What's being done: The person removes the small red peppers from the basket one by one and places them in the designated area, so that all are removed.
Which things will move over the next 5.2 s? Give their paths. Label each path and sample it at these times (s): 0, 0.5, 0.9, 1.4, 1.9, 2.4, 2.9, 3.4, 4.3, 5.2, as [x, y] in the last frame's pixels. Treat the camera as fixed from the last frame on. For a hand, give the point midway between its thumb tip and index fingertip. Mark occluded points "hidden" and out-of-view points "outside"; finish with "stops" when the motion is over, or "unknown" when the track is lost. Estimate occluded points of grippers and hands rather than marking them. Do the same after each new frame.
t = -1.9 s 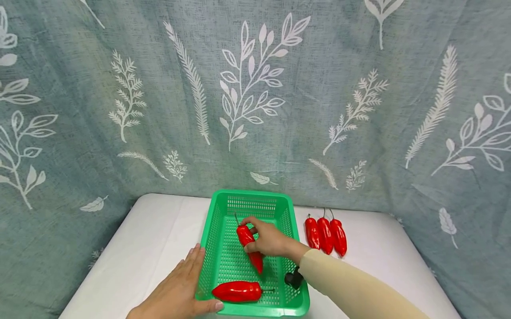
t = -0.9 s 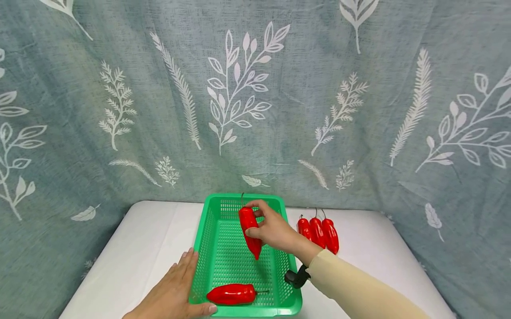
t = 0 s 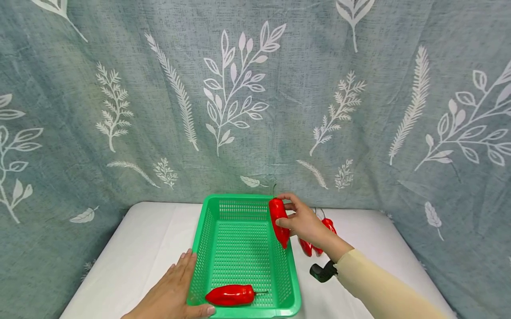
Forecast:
red pepper: [279, 222] [311, 218] [330, 221] [341, 225] [346, 230] [346, 233] [345, 237] [345, 238] [342, 236] [340, 237]
right hand: [281, 207] [311, 203] [329, 206] [341, 211] [348, 218] [348, 220] [347, 224] [348, 225] [347, 225] [313, 203]

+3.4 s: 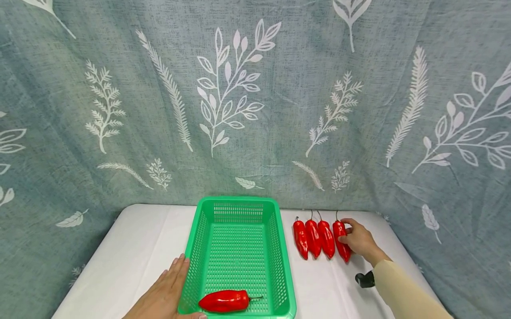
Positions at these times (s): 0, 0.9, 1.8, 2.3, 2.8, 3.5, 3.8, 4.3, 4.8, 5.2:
red pepper: [225, 300] [225, 300] [225, 300] [225, 300] [225, 300] [222, 290] [221, 288] [220, 284] [218, 277] [216, 271]
right hand: [344, 228] [344, 228] [309, 206] [239, 236] [220, 276] [228, 267] [234, 273] [243, 275] [235, 264] [229, 259]

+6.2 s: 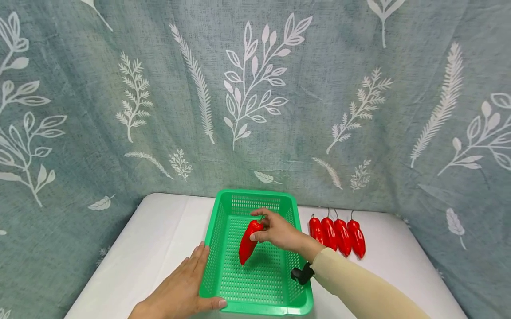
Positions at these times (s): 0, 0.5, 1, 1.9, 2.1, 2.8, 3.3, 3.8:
red pepper: [249, 242] [261, 228] [285, 218] [340, 223] [348, 225] [370, 227] [373, 232] [373, 237]
right hand: [256, 223] [267, 209] [289, 200] [343, 206] [351, 208] [372, 213] [377, 219] [376, 223]

